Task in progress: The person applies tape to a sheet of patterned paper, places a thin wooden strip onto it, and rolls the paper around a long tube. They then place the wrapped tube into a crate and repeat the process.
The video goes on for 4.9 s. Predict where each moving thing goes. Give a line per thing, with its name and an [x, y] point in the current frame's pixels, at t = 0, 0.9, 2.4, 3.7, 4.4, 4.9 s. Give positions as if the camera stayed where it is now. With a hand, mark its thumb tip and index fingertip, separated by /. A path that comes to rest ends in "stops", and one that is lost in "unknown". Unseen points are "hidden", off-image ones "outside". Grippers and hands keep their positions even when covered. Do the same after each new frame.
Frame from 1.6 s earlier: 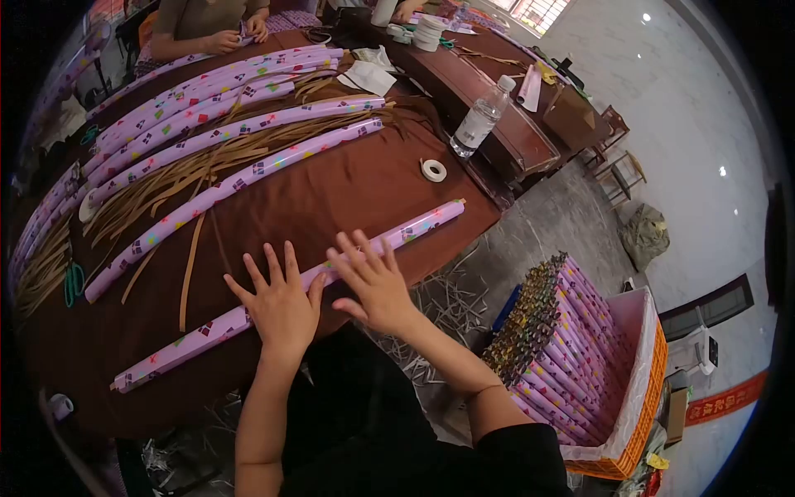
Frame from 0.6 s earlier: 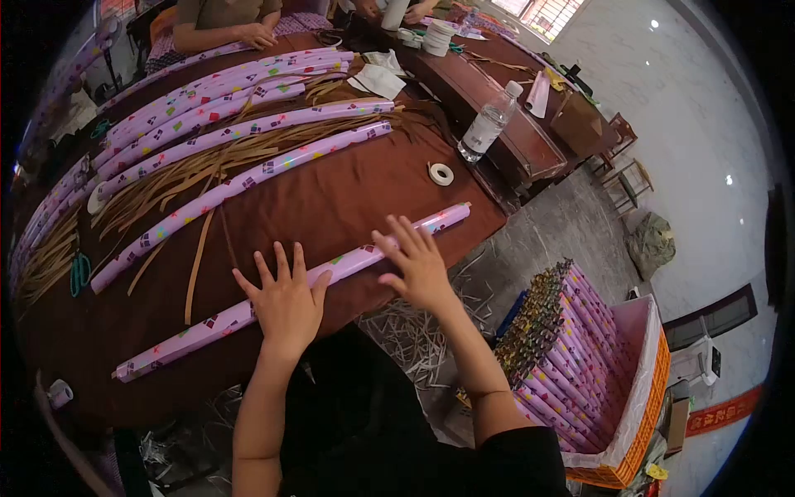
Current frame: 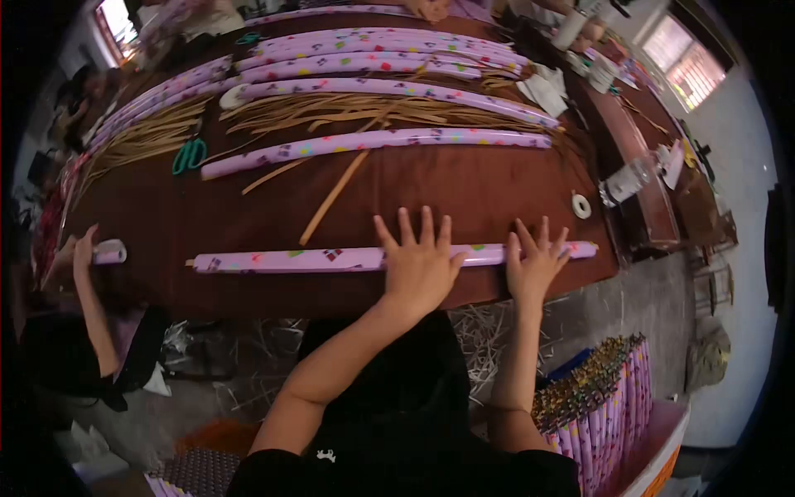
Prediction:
purple patterned paper-wrapped tube: [400, 257] [377, 256] [434, 293] [479, 224] [470, 233] [425, 237]
left hand: [460, 253]/[443, 215] [224, 260]/[195, 238] [415, 320]/[412, 308] [322, 107]/[332, 77] [347, 131]/[341, 98] [368, 85]/[348, 106]
right hand: [513, 238]/[520, 223] [518, 235]/[523, 222] [497, 358]/[505, 352] [573, 368]/[586, 357] [561, 366]/[573, 362] [529, 391]/[531, 379]

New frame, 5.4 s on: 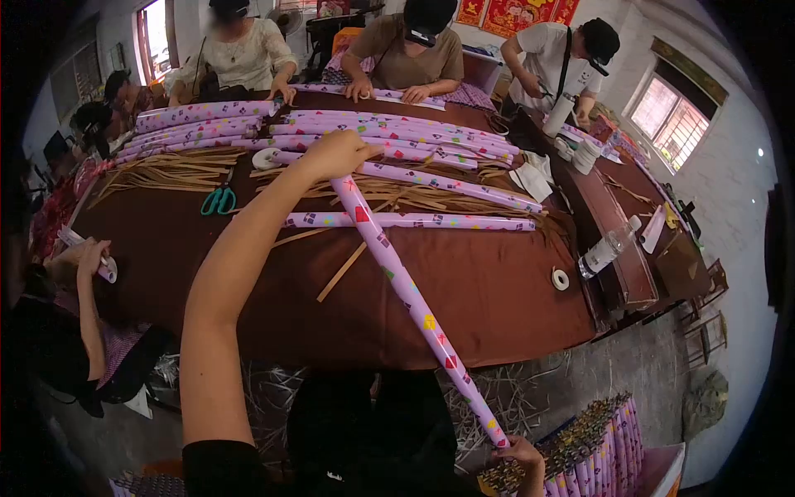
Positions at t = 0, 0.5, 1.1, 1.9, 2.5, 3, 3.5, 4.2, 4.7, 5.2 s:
purple patterned paper-wrapped tube: [407, 292] [508, 278] [561, 230] [615, 443] [624, 477] hidden hidden hidden hidden hidden
purple patterned paper-wrapped tube: [412, 220] [412, 220] [412, 220] [412, 220] [412, 220] [412, 220] [392, 220] [382, 223] [384, 220] [387, 219]
left hand: [382, 154]/[354, 171] [372, 184]/[363, 180] [371, 235]/[365, 232] unknown
right hand: [493, 450]/[494, 445] [513, 437]/[516, 437] [512, 414]/[509, 405] [584, 409]/[575, 407] [630, 444]/[620, 445] [622, 437]/[617, 438] [567, 319]/[576, 308] [426, 231]/[420, 209] [432, 231]/[427, 210] [436, 232]/[427, 205]

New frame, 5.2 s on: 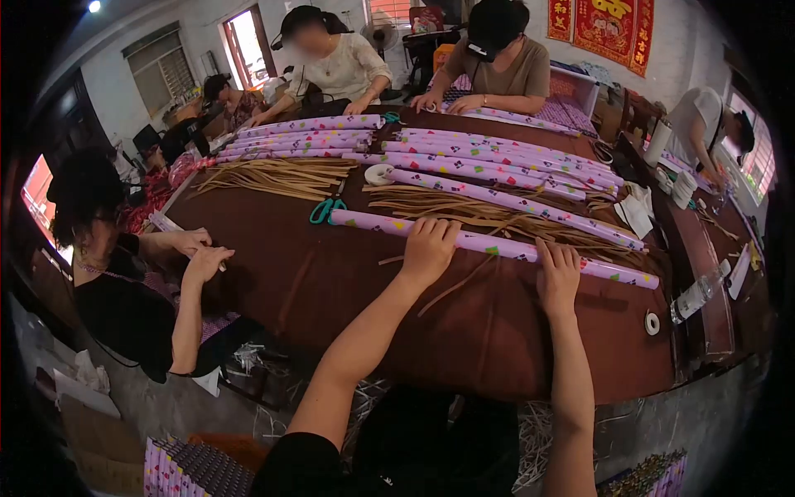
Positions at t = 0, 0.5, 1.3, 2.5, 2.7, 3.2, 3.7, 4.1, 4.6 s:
purple patterned paper-wrapped tube: [499, 247] [510, 249] [529, 255] [523, 237] [529, 238] [525, 235] [522, 235] [523, 234] [490, 233]
left hand: [451, 246]/[457, 224] [461, 246]/[473, 226] [448, 239]/[464, 216] [397, 219]/[411, 198] [397, 218]/[411, 200] [394, 219]/[408, 200] [392, 216]/[404, 198] [392, 217]/[404, 198] [423, 224]/[433, 203]
right hand: [545, 266]/[541, 239] [555, 260]/[552, 236] [548, 261]/[554, 236] [659, 274]/[652, 246] [633, 254]/[658, 247] [639, 256]/[653, 244] [628, 257]/[652, 242] [628, 260]/[654, 243] [648, 264]/[647, 256]

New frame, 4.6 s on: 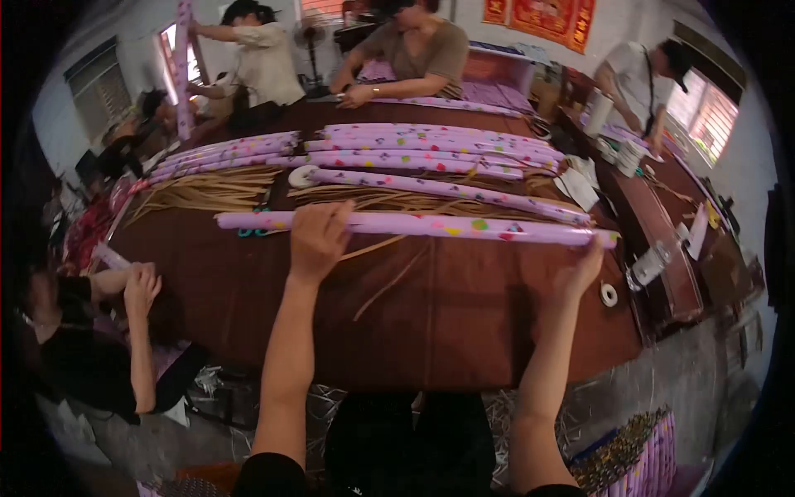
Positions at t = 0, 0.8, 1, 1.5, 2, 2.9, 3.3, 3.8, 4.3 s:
purple patterned paper-wrapped tube: [420, 225] [408, 258] [421, 266] [648, 238] [641, 433] [657, 480] hidden hidden hidden
left hand: [345, 226]/[350, 203] [359, 249]/[369, 226] [362, 238]/[372, 218] [362, 222]/[362, 203] [377, 235]/[382, 223] [380, 242]/[385, 233] [393, 249]/[397, 241] [397, 259]/[402, 250] [395, 258]/[400, 248]
right hand: [597, 237]/[594, 229] [541, 324]/[550, 283] [581, 364]/[594, 342] [572, 414]/[577, 417] [594, 424]/[583, 426] [666, 461]/[657, 468] [672, 417]/[673, 417] [512, 291]/[518, 279] [501, 197]/[498, 183]

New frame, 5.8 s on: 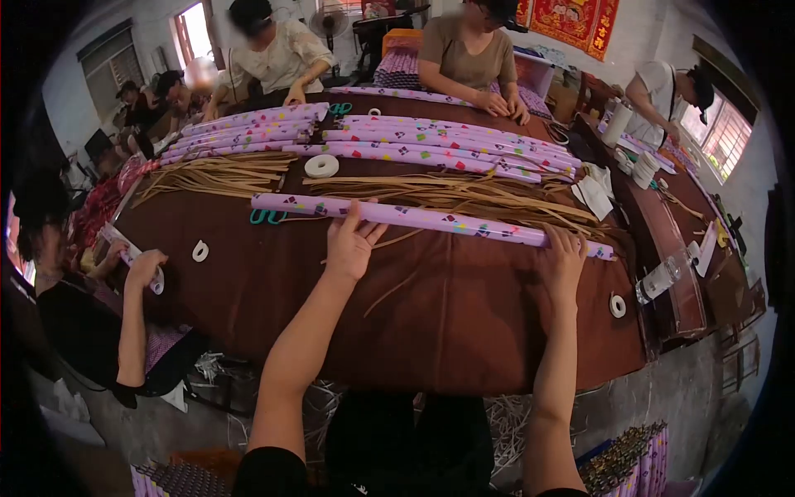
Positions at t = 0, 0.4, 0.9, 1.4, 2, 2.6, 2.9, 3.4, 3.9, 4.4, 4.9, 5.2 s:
purple patterned paper-wrapped tube: [441, 221] [433, 220] [466, 218] [494, 227] [616, 310] [642, 468] [647, 467] [649, 465] [647, 464] [640, 465] [540, 398] [518, 383]
left hand: [353, 201]/[359, 199] [379, 215]/[372, 194] [363, 210]/[363, 197] [341, 205]/[350, 193] [515, 338]/[519, 311] [514, 333]/[515, 313] [510, 327]/[511, 311] [491, 312]/[489, 301] [466, 304]/[466, 303] [468, 314]/[474, 304] [483, 350]/[494, 329] [473, 320]/[476, 312]
right hand: [545, 250]/[548, 225] [556, 248]/[563, 223] [562, 238]/[612, 236] [568, 250]/[601, 250] [593, 422]/[594, 424] [611, 445]/[606, 453] [612, 444]/[608, 452] [617, 453]/[612, 450] [621, 463]/[621, 449] [626, 441]/[628, 436] [533, 390]/[530, 380] [521, 443]/[565, 411]

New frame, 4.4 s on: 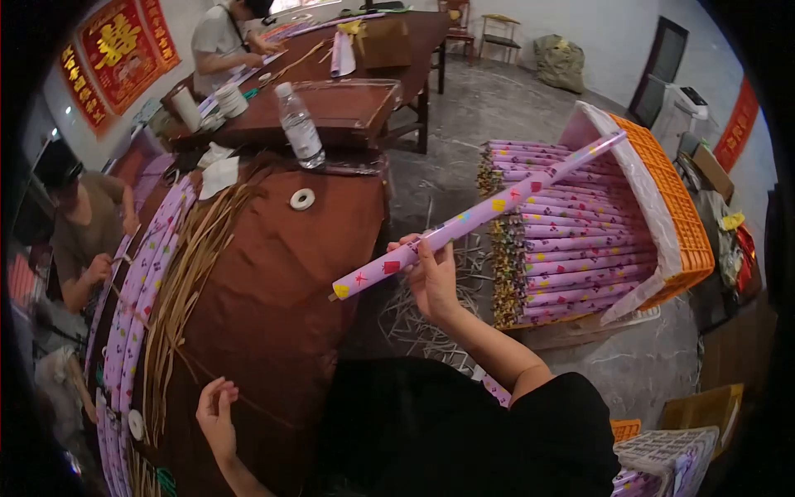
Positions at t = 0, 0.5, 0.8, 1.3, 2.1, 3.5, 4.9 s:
purple patterned paper-wrapped tube: [482, 212] [312, 350] [291, 364] [324, 357] [583, 206] hidden hidden
left hand: [224, 389]/[222, 377] [244, 397]/[232, 378] [223, 393]/[220, 385] [202, 400]/[193, 375] [220, 387]/[225, 371] [257, 415]/[264, 401] [295, 495]/[292, 484]
right hand: [423, 243]/[422, 235] [297, 360]/[291, 356] [367, 373]/[336, 327] [457, 309]/[452, 296] [563, 198]/[568, 189] [226, 229]/[207, 220] [359, 480]/[346, 494]

